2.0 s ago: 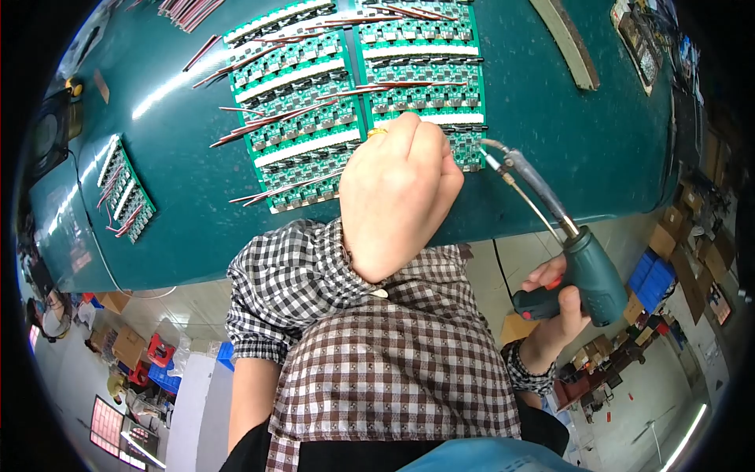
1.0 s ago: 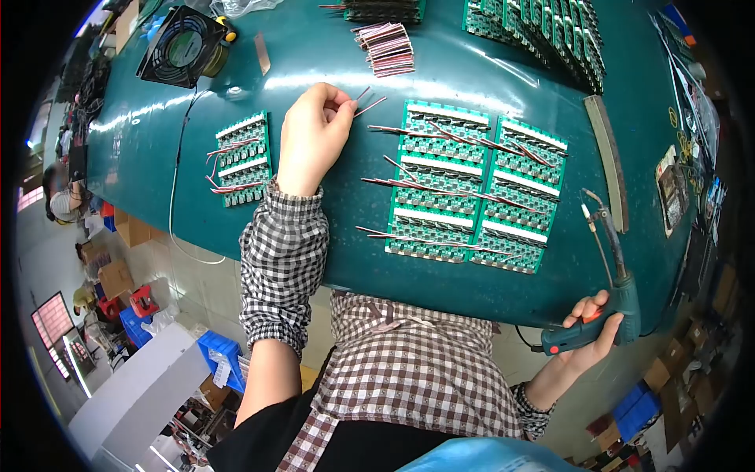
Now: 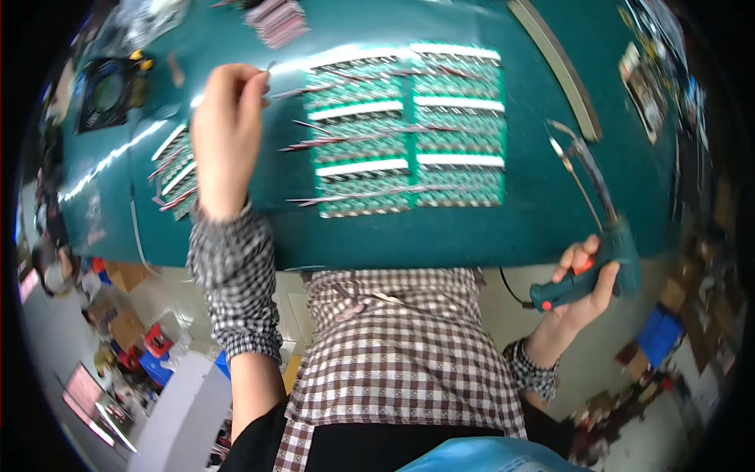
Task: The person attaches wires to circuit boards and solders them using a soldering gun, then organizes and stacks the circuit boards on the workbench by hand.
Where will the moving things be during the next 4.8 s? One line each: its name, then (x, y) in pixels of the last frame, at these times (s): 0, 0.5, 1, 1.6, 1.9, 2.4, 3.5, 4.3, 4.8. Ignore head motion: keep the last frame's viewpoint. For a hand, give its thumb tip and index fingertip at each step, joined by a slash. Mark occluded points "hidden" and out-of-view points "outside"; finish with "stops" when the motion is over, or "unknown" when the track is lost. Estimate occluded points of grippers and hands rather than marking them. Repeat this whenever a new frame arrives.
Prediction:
green soldering gun: (611, 248) (602, 264) (601, 266) (597, 276) (593, 278) (580, 282) (569, 282) stops
left hand: (259, 77)/(256, 76) (449, 210)/(468, 192) (450, 215)/(468, 200) (472, 189)/(472, 186) stops
right hand: (619, 267)/(590, 242) (608, 284)/(583, 261) (606, 288)/(583, 260) (599, 298)/(580, 268) (595, 301)/(573, 274) (571, 305)/(565, 274) (551, 304)/(547, 289) (551, 304)/(552, 279) (551, 306)/(551, 283)

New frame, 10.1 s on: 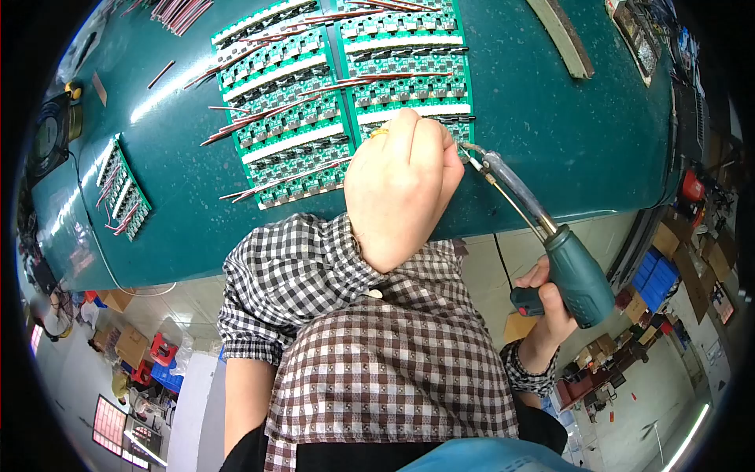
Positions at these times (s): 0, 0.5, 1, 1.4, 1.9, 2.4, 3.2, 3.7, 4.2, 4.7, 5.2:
green soldering gun: (565, 258) (572, 261) (611, 201) (629, 164) (632, 168) (634, 177) (636, 176) (637, 174) (636, 174) (638, 173) (642, 185)
green circuit board with wires: (407, 66) (407, 66) (407, 66) (407, 66) (397, 78) (424, 73) (344, 110) (276, 142) (296, 131) (289, 132) (282, 138)
short red and white wire: hidden hidden hidden (445, 157) (427, 163) (447, 174) (439, 210) (346, 227) (333, 215) (327, 217) hidden
right hand: (542, 289)/(546, 253) (547, 289)/(545, 263) (624, 218)/(588, 196) (645, 183)/(611, 156) (642, 192)/(612, 162) (645, 194)/(620, 170) (648, 191)/(621, 169) (648, 190)/(623, 167) (646, 190)/(619, 170) (646, 191)/(620, 168) (648, 201)/(623, 180)

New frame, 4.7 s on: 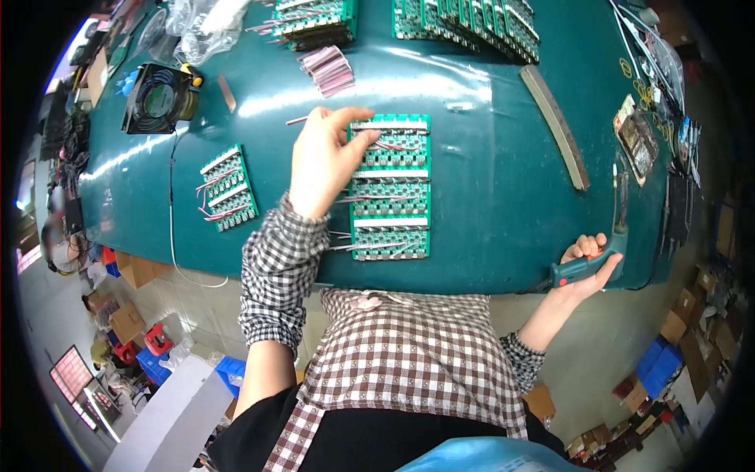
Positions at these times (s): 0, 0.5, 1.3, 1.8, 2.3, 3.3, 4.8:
green soldering gun: (616, 244) (616, 252) (618, 255) (617, 252) (618, 259) (619, 262) (620, 271)
green circuit board with wires: (390, 189) (384, 193) outside outside outside outside outside
left hand: (373, 139)/(367, 117) (385, 141)/(369, 97) outside outside outside outside outside
right hand: (622, 257)/(602, 241) (621, 263)/(602, 249) (624, 265)/(605, 253) (622, 265)/(604, 253) (623, 270)/(607, 258) (622, 276)/(607, 262) (623, 282)/(606, 267)

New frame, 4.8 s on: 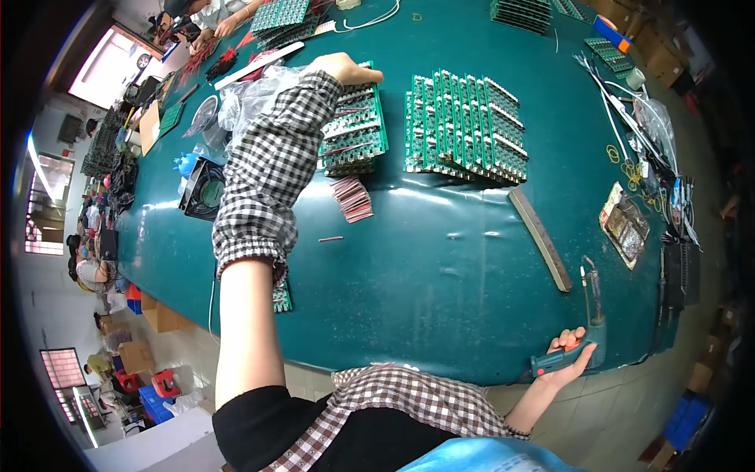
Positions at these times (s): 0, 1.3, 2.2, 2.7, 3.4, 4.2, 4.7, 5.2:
green soldering gun: (592, 336) (594, 333) (628, 285) stops
green circuit board with wires: (352, 116) (334, 107) (286, 184) (272, 209) (288, 188) (371, 115) (378, 125) (354, 126)
green circuit board with wires: (380, 118) hidden (305, 187) (284, 210) (304, 188) hidden hidden hidden
left hand: (382, 81)/(344, 75) (365, 67)/(332, 71) (302, 142)/(282, 94) (279, 180)/(262, 140) (301, 145)/(290, 119) (389, 80)/(361, 73) (394, 90)/(370, 79) (498, 110)/(489, 113)
right hand: (595, 344)/(579, 335) (600, 337)/(583, 329) (512, 215)/(516, 207) (371, 150)/(387, 137) (390, 145)/(402, 142) (386, 160)/(398, 145) (386, 159)/(398, 145) (507, 127)/(533, 121)

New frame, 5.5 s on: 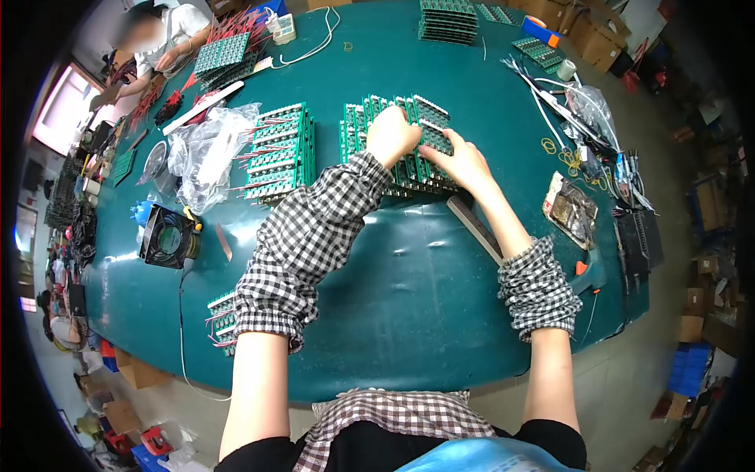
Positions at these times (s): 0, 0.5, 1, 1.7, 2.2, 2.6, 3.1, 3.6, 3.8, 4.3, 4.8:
green circuit board without wires: (433, 137) (436, 124) (366, 319) (364, 320) (361, 320) (370, 315) (379, 312) (351, 310) (355, 333) stops
green circuit board without wires: hidden (455, 135) (464, 269) (481, 274) (420, 321) (433, 311) (434, 306) (418, 314) stops
left hand: (415, 126)/(398, 116) (433, 119)/(424, 113) (336, 322)/(339, 307) (333, 323)/(339, 311) (345, 337)/(330, 308) (408, 323)/(397, 286) (407, 322)/(404, 288) (378, 333)/(368, 303) (340, 266)/(337, 249) (299, 117)/(296, 116) (234, 253)/(219, 229)
right hand: (421, 151)/(450, 130) (463, 132)/(468, 120) (498, 292)/(497, 267) (507, 293)/(512, 277) (418, 344)/(424, 317) (420, 320)/(428, 296) (421, 316)/(427, 293) (421, 325)/(424, 302) (370, 376)/(364, 357) (240, 464)/(234, 457) (319, 430)/(302, 417)

